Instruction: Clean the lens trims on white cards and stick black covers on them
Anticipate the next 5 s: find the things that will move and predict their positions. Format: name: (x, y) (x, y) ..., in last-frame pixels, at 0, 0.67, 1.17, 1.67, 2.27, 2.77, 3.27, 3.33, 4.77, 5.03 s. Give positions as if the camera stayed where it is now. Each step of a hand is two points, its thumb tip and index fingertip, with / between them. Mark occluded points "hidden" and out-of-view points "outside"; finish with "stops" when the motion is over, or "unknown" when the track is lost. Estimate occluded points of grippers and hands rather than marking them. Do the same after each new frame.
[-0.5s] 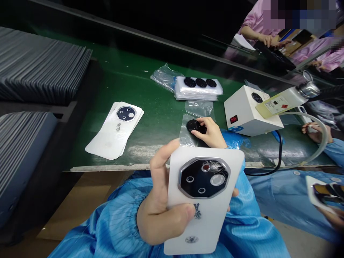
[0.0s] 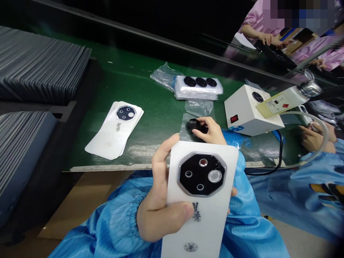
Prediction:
white card with octagonal lens trim: (197, 204) (188, 187) (188, 188) (190, 189) (191, 188) (190, 187) (190, 188) (189, 187) (195, 194) (195, 194)
black octagonal lens cover: (195, 126) (242, 162) hidden hidden (198, 168) (197, 167) (197, 167) (197, 167) (200, 168) (201, 169)
left hand: (199, 204)/(176, 137) (179, 165)/(171, 133) (176, 162)/(173, 134) (178, 164)/(178, 137) (188, 168)/(185, 140) (187, 168)/(186, 140) (185, 169)/(186, 141) (185, 168)/(186, 141) (190, 168)/(186, 140) (191, 168)/(186, 139)
right hand: (193, 130)/(197, 122) (233, 184)/(248, 142) unknown

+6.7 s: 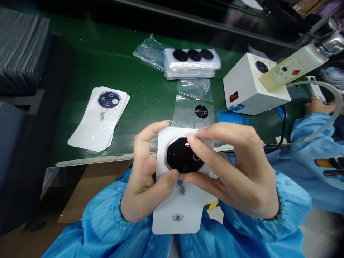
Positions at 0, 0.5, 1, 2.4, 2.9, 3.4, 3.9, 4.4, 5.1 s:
white card with octagonal lens trim: (181, 181) (180, 184) (184, 189) (192, 187) (183, 181) (183, 171) (172, 160) (148, 96) (140, 70)
black octagonal lens cover: (185, 155) (184, 153) (187, 162) (195, 164) (186, 149) (187, 141) (172, 132) (144, 77) (143, 53)
left hand: (182, 167)/(168, 123) (179, 166)/(167, 122) (178, 177)/(165, 125) (183, 170)/(169, 127) (181, 157)/(163, 121) (181, 151)/(181, 154) (170, 142)/(169, 144) (113, 116)/(92, 98) unknown
right hand: (188, 173)/(189, 147) (188, 172)/(188, 142) (191, 183)/(190, 152) (200, 146)/(207, 156) (196, 143)/(210, 151) (197, 142)/(197, 144) (175, 147)/(175, 142) (144, 79)/(146, 85) (144, 65)/(149, 63)

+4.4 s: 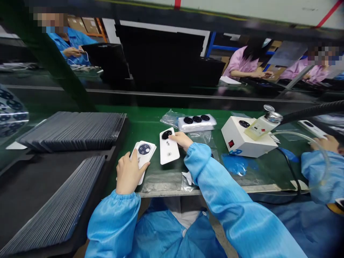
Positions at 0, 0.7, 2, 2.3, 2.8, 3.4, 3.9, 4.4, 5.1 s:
white card with octagonal lens trim: (169, 146) (165, 132) stops
black octagonal lens cover: (167, 135) (167, 123) stops
white card with octagonal lens trim: (141, 159) hidden (189, 194) (189, 193) (194, 199) (200, 205) (198, 203) (193, 194) (200, 203)
blue protective film: (144, 149) hidden (195, 177) (195, 176) (200, 182) (206, 185) (203, 182) (198, 219) (230, 161)
right hand: (167, 135)/(167, 138) (167, 128)/(170, 126) (203, 165)/(203, 169) (204, 165)/(201, 171) (209, 170)/(208, 176) (211, 175)/(211, 180) (208, 184)/(208, 187) (216, 225)/(216, 234) (236, 162)/(236, 160)

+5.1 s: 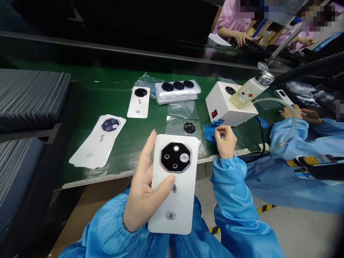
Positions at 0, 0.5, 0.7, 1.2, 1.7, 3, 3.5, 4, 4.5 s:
white card with octagonal lens trim: (173, 184) (223, 189) (264, 191) (278, 194) (223, 213) (185, 196) (183, 190) (146, 161) (137, 159)
left hand: (175, 168)/(150, 132) (232, 173)/(220, 141) (276, 172)/(274, 159) (299, 179)/(297, 174) (229, 202)/(217, 157) (183, 187)/(169, 143) (183, 183)/(167, 140) (147, 153)/(124, 129) (134, 149)/(111, 130)
right hand: (216, 132)/(217, 130) (211, 131)/(210, 132) (209, 130)/(209, 131) (207, 130)/(208, 131) (209, 133)/(208, 134) (210, 133)/(210, 135) (210, 133)/(210, 135) (209, 133)/(208, 135) (159, 153)/(165, 147)

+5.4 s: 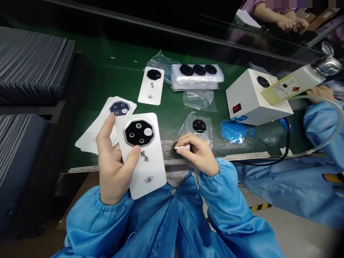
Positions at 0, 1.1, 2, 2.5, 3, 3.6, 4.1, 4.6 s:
white card with octagonal lens trim: (142, 155) hidden (184, 166) (190, 200) (192, 195) (188, 182) (189, 188) (192, 192)
small white wiping cloth: (183, 148) (200, 173) (199, 172) (210, 184) (224, 201) (205, 185) (224, 199) (230, 200)
right hand: (176, 150)/(176, 149) (190, 165)/(188, 170) (192, 159)/(188, 167) unknown

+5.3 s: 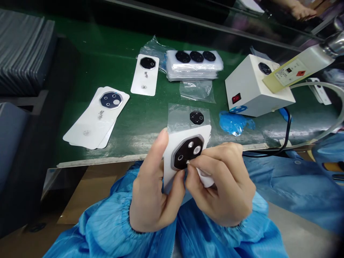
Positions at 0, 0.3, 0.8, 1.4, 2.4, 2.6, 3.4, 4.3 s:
white card with octagonal lens trim: (182, 166) (182, 165) (185, 177) (180, 167) (185, 188) (186, 187) (158, 162) (183, 192)
small white wiping cloth: (205, 177) (201, 173) (208, 183) (202, 179) (233, 202) (232, 201) (191, 144) hidden
left hand: (177, 174)/(157, 133) (180, 171)/(168, 130) (181, 173)/(166, 125) (178, 176)/(167, 132) (179, 176)/(159, 123) (180, 176)/(158, 123) (151, 150)/(119, 109) (177, 182)/(145, 119)
right hand: (194, 161)/(193, 167) (194, 160)/(191, 166) (196, 167)/(196, 175) (193, 164)/(191, 171) (208, 184)/(215, 190) (209, 184)/(215, 191) (198, 122)/(198, 120) (197, 123)/(200, 114)

